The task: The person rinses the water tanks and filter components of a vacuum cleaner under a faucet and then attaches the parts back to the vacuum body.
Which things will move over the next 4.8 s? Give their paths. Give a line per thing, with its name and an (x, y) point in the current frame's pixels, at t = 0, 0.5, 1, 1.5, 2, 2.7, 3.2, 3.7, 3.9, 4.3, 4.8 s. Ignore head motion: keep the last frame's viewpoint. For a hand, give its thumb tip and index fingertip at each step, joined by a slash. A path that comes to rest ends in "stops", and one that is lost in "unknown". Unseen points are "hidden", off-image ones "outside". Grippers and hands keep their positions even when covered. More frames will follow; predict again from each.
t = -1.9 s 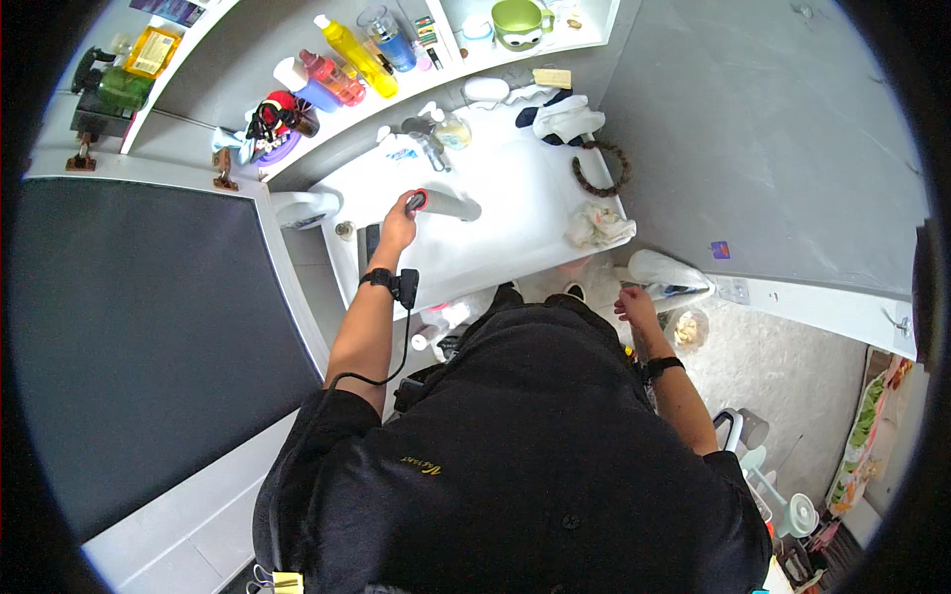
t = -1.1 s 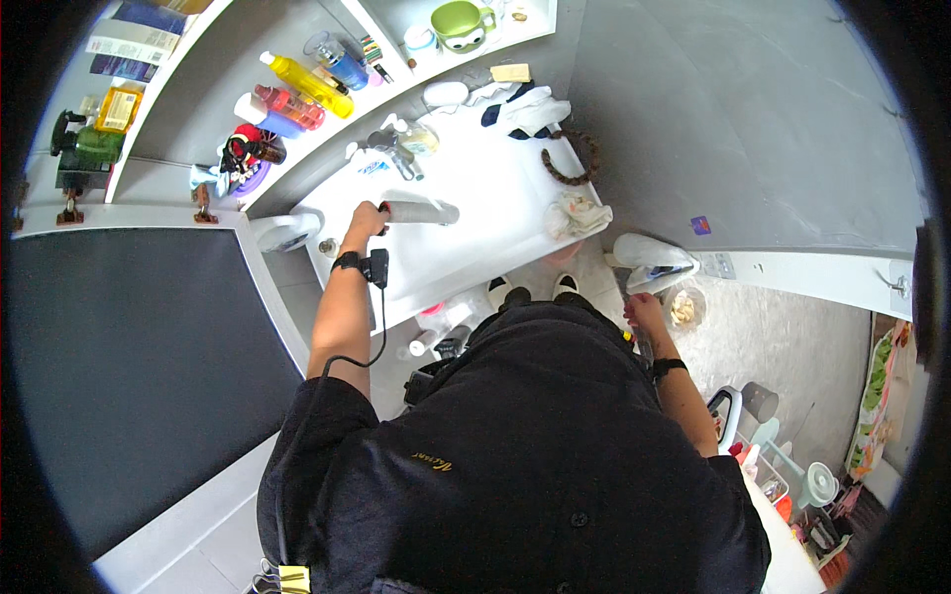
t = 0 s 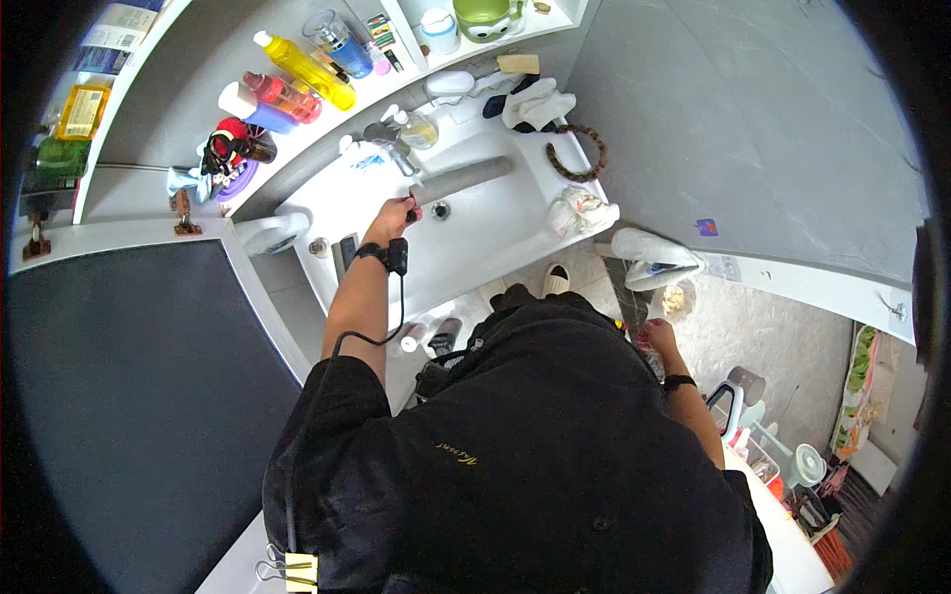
gray cylindrical brush roller: (461, 178) (454, 180) (452, 178) (466, 179) (464, 175) (451, 194) (444, 192) (441, 198) (439, 202) stops
left hand: (414, 200)/(415, 196) (412, 205)/(417, 205) (411, 201)/(416, 200) (418, 196)/(419, 188) (416, 192)/(422, 192) (403, 211)/(411, 210) (400, 217)/(403, 217) (398, 222)/(399, 224) stops
right hand: (644, 321)/(641, 324) (638, 324)/(635, 327) (637, 328)/(634, 331) (637, 338)/(634, 340) (639, 346)/(637, 346) (636, 343)/(634, 346) (637, 342)/(634, 342) stops

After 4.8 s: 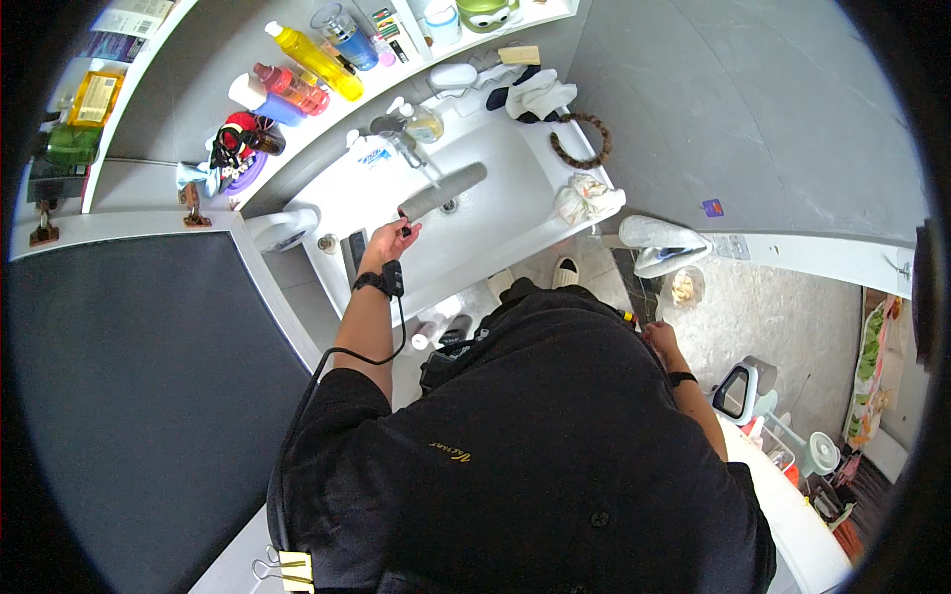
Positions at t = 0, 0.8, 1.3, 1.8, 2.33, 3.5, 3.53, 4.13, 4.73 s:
left hand: (404, 219)/(407, 221) (402, 213)/(405, 212) (413, 222)/(412, 208) (409, 197)/(413, 201) (406, 195)/(410, 207) (394, 220)/(396, 232) (398, 220)/(400, 233) (404, 201)/(397, 204) (412, 180)/(398, 194)

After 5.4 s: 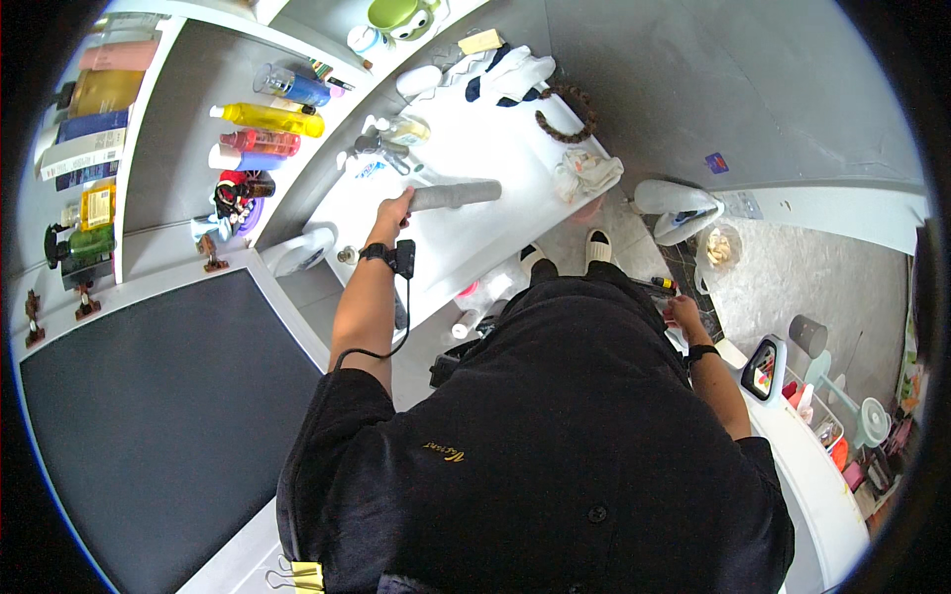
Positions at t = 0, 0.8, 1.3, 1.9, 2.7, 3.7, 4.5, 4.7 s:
gray cylindrical brush roller: (453, 195) (462, 182) (463, 180) (461, 191) (422, 207) (437, 218) (452, 213) (450, 215)
white soap bar: (419, 80) (419, 80) (419, 80) (419, 80) (419, 80) (419, 80) (425, 76) (450, 161)
left hand: (413, 186)/(409, 208) (420, 185)/(412, 173) (418, 190)/(419, 193) (414, 205)/(412, 184) (387, 237)/(380, 217) (403, 254)/(397, 238) (423, 254)/(413, 244) (422, 247)/(414, 244)
right hand: (668, 299)/(667, 297) (674, 300)/(670, 304) (670, 302)/(668, 303) (668, 297)/(667, 299) (662, 287)/(662, 289) (660, 281)/(660, 284) (429, 89)/(420, 66) (462, 163)/(443, 147)

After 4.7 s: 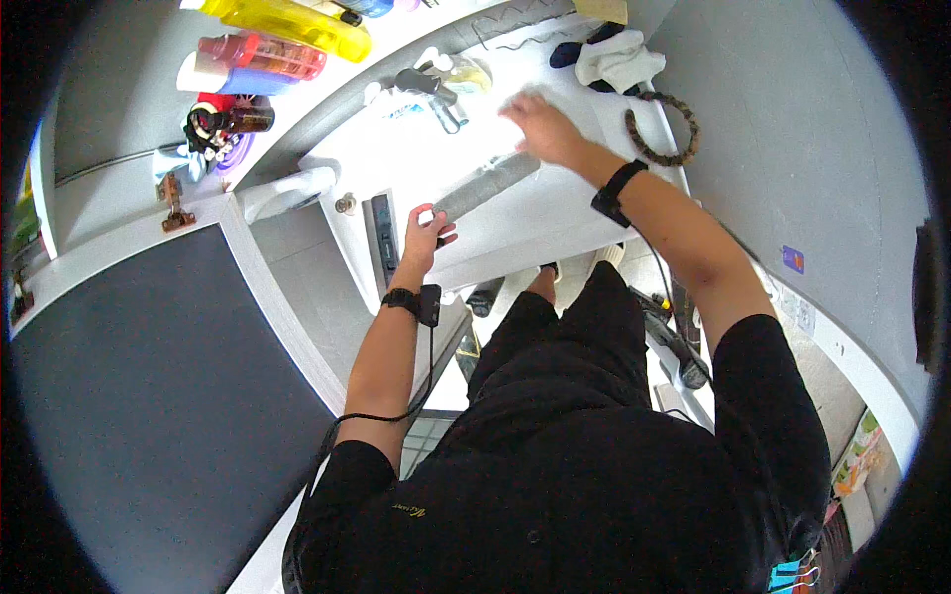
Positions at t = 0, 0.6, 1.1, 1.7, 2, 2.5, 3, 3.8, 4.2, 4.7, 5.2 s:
gray cylindrical brush roller: (486, 184) (485, 182) (475, 172) stops
white soap bar: (510, 126) (534, 151) (500, 156) (481, 176) (470, 180) (462, 187) (468, 182) (468, 183) (462, 192) (467, 194) (481, 170)
left hand: (444, 214)/(434, 206) (442, 206)/(430, 199) (431, 191)/(427, 193) (438, 199)/(426, 196) (443, 207)/(429, 197) (437, 218)/(423, 202) (436, 223)/(435, 205) (433, 220)/(430, 203) (436, 205)/(429, 197) (425, 204)/(435, 211) (422, 197)/(435, 207)
right hand: (523, 134)/(507, 107) (537, 159)/(527, 143) (511, 163)/(498, 145) (495, 178)/(482, 162) (489, 189)/(473, 164) (464, 202)/(458, 174) (470, 197)/(467, 166) (466, 199)/(464, 169) (462, 211)/(457, 180) (471, 210)/(460, 183) (478, 192)/(475, 161)

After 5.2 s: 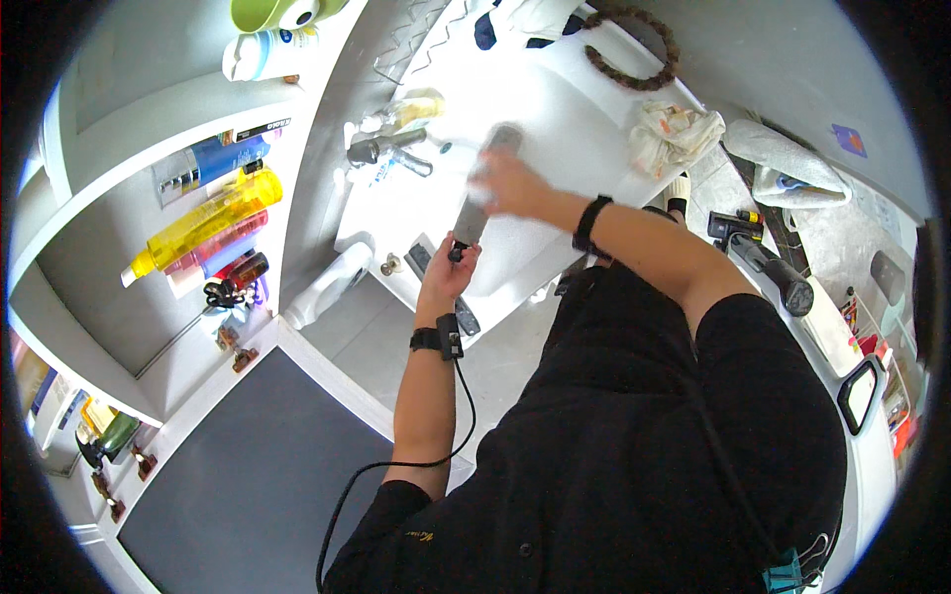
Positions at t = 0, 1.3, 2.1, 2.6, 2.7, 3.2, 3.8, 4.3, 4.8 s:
gray cylindrical brush roller: (484, 187) (496, 136) (487, 146) (496, 141) (491, 145) (487, 174) (485, 178) (485, 185) (475, 187)
white soap bar: (483, 187) (472, 148) (493, 131) (471, 176) (502, 141) (491, 152) (514, 131) (496, 149) (494, 152)
left hand: (448, 235)/(465, 238) (455, 188)/(451, 173) (443, 194)/(459, 192) (452, 191)/(462, 187) (450, 196)/(461, 197) (444, 223)/(467, 230) (456, 233)/(473, 235) (457, 239)/(474, 244) (454, 243)/(458, 240)
right hand: (490, 210)/(471, 183) (474, 178)/(459, 148) (495, 145)/(487, 117) (482, 193)/(465, 168) (505, 163)/(493, 136) (495, 184)/(478, 158) (515, 155)/(505, 129) (499, 173)/(488, 146) (500, 169)/(487, 144)

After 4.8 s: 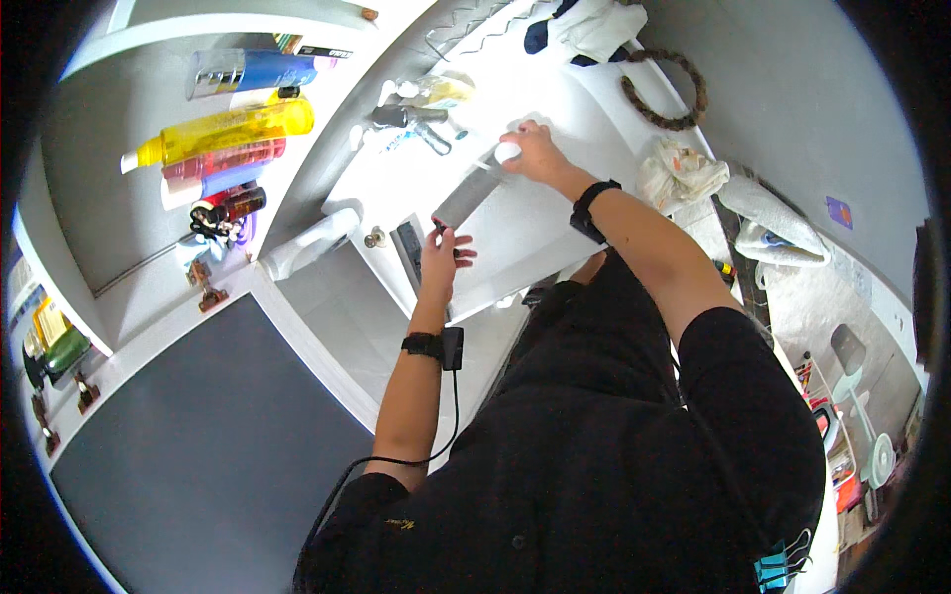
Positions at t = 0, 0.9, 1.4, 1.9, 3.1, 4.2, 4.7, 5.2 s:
gray cylindrical brush roller: (480, 180) (474, 181) (461, 185) (466, 191) (455, 201) (478, 240) (472, 213) (353, 216)
white soap bar: (510, 150) (504, 158) (485, 172) (523, 133) (462, 33) stops
gray upright vacuum cleaner: (758, 345) (758, 345) (758, 345) (758, 345) (758, 345) (758, 345) (788, 345) (784, 350)
left hand: (447, 229)/(450, 227) (460, 185)/(432, 176) (440, 189)/(435, 199) (449, 209)/(431, 207) (453, 205)/(426, 197) (475, 253)/(456, 245) (456, 222)/(423, 206) (325, 208)/(317, 215)
right hand: (508, 169)/(502, 142) (499, 168)/(501, 149) (483, 190)/(478, 158) (523, 150)/(524, 112) (542, 151)/(509, 128) (834, 374)/(856, 346) (832, 391)/(851, 370) (826, 402)/(849, 385)

